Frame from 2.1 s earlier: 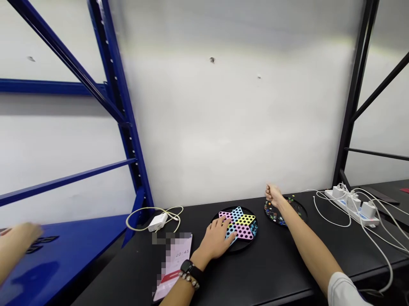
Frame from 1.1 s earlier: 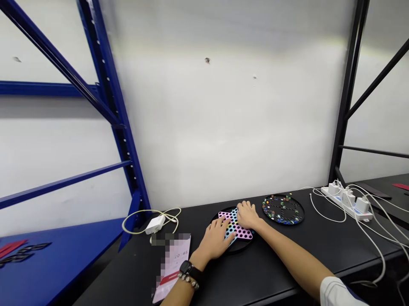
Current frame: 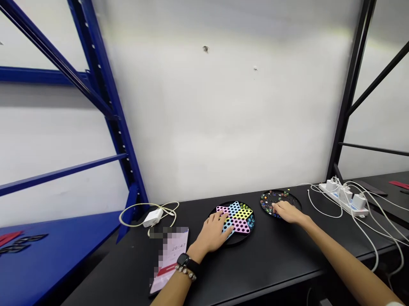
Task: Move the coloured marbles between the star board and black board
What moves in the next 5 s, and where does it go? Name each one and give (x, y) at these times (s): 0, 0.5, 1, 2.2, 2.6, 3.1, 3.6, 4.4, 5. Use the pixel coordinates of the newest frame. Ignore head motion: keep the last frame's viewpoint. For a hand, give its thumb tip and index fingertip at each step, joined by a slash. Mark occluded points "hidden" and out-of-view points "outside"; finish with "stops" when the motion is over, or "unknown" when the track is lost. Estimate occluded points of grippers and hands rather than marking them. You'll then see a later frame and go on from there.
left hand: (231, 226)/(229, 214) (232, 226)/(229, 214) (232, 226)/(229, 214) (231, 226)/(229, 214) (231, 227)/(229, 215) (231, 227)/(229, 215) (225, 217)/(225, 212) (224, 220)/(221, 226) (212, 227)/(213, 229)
right hand: (273, 203)/(276, 215) (272, 212)/(274, 216) (270, 208)/(277, 218) (283, 189)/(282, 198) (262, 206)/(264, 206) (261, 207)/(261, 204) unknown

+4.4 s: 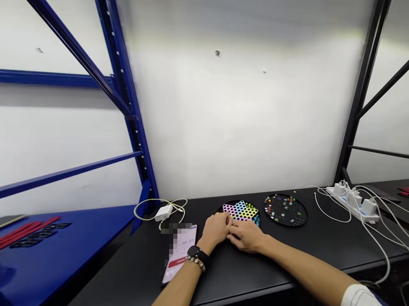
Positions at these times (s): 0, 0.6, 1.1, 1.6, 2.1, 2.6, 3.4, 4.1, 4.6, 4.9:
left hand: (230, 218)/(228, 224) (219, 224)/(221, 226) (223, 228)/(222, 227) (246, 234)/(241, 235) (246, 227)/(241, 234) (246, 229)/(242, 235) stops
right hand: (228, 238)/(229, 235) (228, 239)/(231, 237) (232, 241)/(232, 238) (277, 198)/(277, 197) (294, 200)/(288, 196) (294, 203)/(287, 199) (288, 203)/(286, 202) (300, 188)/(297, 189) (285, 191)/(286, 195) (275, 196)/(276, 196)

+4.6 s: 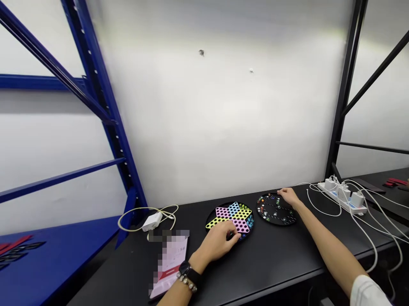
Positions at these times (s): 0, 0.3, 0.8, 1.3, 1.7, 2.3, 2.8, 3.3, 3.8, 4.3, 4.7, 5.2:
left hand: (239, 233)/(234, 239) (239, 234)/(234, 240) (238, 234)/(234, 240) (239, 235)/(235, 240) (238, 235)/(235, 240) (238, 235)/(234, 240) (238, 235)/(234, 239) (238, 235)/(235, 239) (238, 235)/(235, 239) (237, 235)/(235, 239) (227, 219)/(228, 224) (214, 246)/(223, 223)
right hand: (278, 190)/(279, 193) (268, 195)/(270, 195) (271, 185)/(273, 190) (258, 211)/(262, 212) (258, 211)/(258, 208) (258, 194)/(262, 198) (264, 193)/(268, 196) (266, 194)/(268, 198) (259, 204)/(261, 205) (256, 204)/(259, 206) (270, 185)/(269, 189) (267, 188)/(265, 191)

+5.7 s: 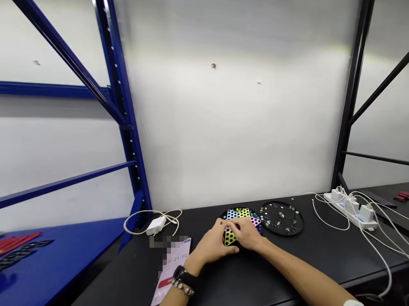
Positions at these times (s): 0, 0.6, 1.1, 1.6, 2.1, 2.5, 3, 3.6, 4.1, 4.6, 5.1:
left hand: (234, 249)/(233, 224) (218, 238)/(229, 226) (220, 234)/(231, 226) (222, 235)/(232, 229) (222, 235)/(232, 230) (223, 234)/(231, 230) (224, 233)/(232, 232) (225, 236)/(233, 235) (225, 232)/(232, 236) (225, 231)/(231, 236) (227, 239)/(227, 229)
right hand: (230, 221)/(236, 231) (225, 245)/(228, 244) (253, 233)/(252, 231) (284, 227)/(278, 223) (276, 209)/(277, 209) (270, 224)/(268, 223) (282, 205)/(284, 212) (295, 197)/(293, 203) (295, 210)/(297, 212) unknown

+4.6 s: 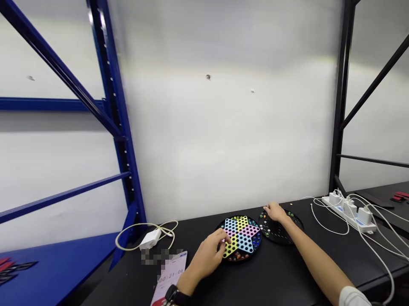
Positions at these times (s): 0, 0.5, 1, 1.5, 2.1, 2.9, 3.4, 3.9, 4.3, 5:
left hand: (224, 242)/(230, 246) (226, 250)/(226, 240) (229, 265)/(228, 241) (242, 253)/(240, 243) (231, 236)/(230, 240) (216, 231)/(218, 236) (219, 233)/(220, 237) (221, 231)/(222, 237) (225, 236)/(225, 244) (239, 247)/(242, 248)

